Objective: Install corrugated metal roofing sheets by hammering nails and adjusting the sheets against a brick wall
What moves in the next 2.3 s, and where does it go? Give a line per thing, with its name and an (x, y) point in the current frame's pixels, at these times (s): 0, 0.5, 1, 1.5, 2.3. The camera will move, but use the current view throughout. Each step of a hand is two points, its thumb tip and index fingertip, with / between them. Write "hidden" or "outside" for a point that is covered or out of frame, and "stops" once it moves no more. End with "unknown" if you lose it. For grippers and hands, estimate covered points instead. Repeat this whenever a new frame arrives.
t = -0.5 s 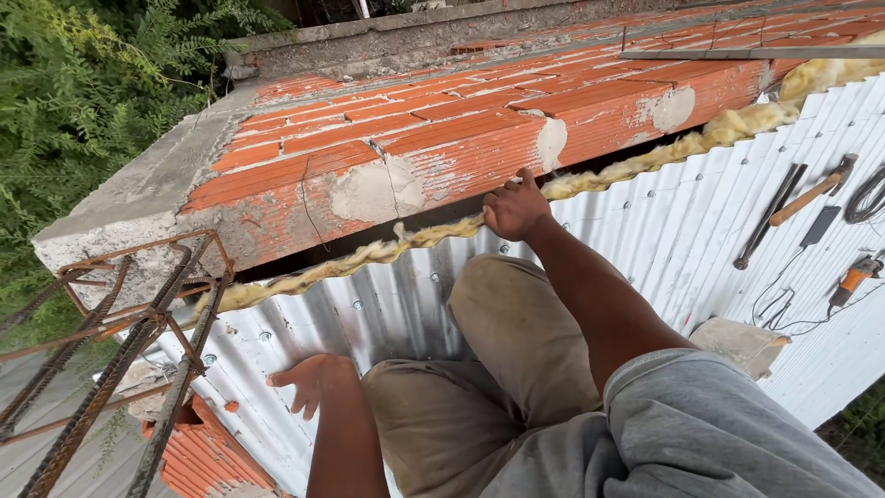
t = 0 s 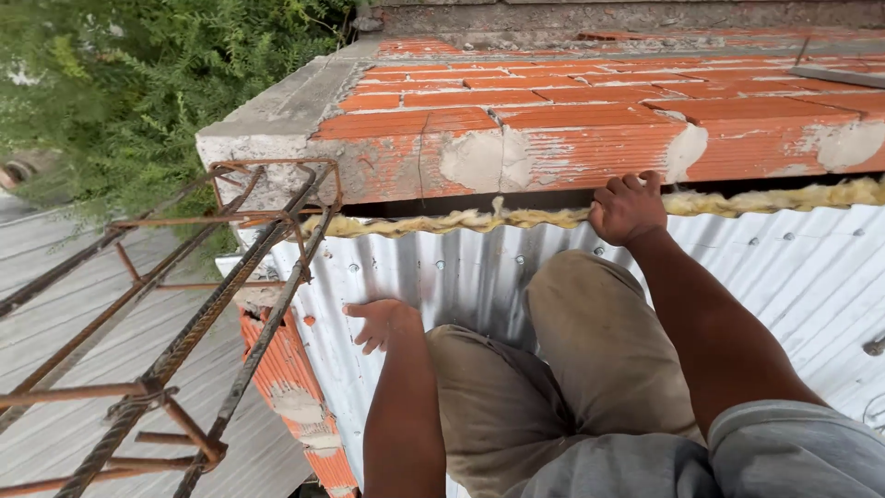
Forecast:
right hand: (594, 202)/(604, 200) (604, 204)/(597, 179) (600, 206)/(591, 177) (599, 206)/(588, 182) (598, 205)/(591, 186)

